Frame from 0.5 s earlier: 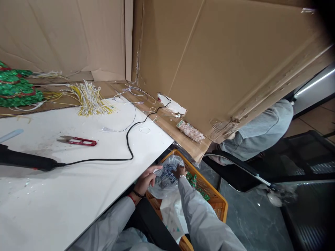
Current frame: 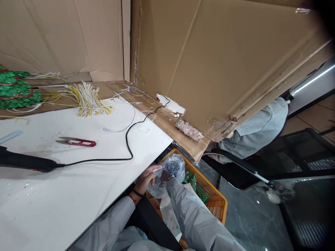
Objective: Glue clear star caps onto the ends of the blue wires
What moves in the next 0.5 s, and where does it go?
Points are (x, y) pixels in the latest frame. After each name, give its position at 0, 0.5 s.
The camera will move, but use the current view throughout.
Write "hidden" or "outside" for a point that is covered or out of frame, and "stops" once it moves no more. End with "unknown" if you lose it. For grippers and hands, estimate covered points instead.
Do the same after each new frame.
clear plastic bag: (167, 174) (174, 176)

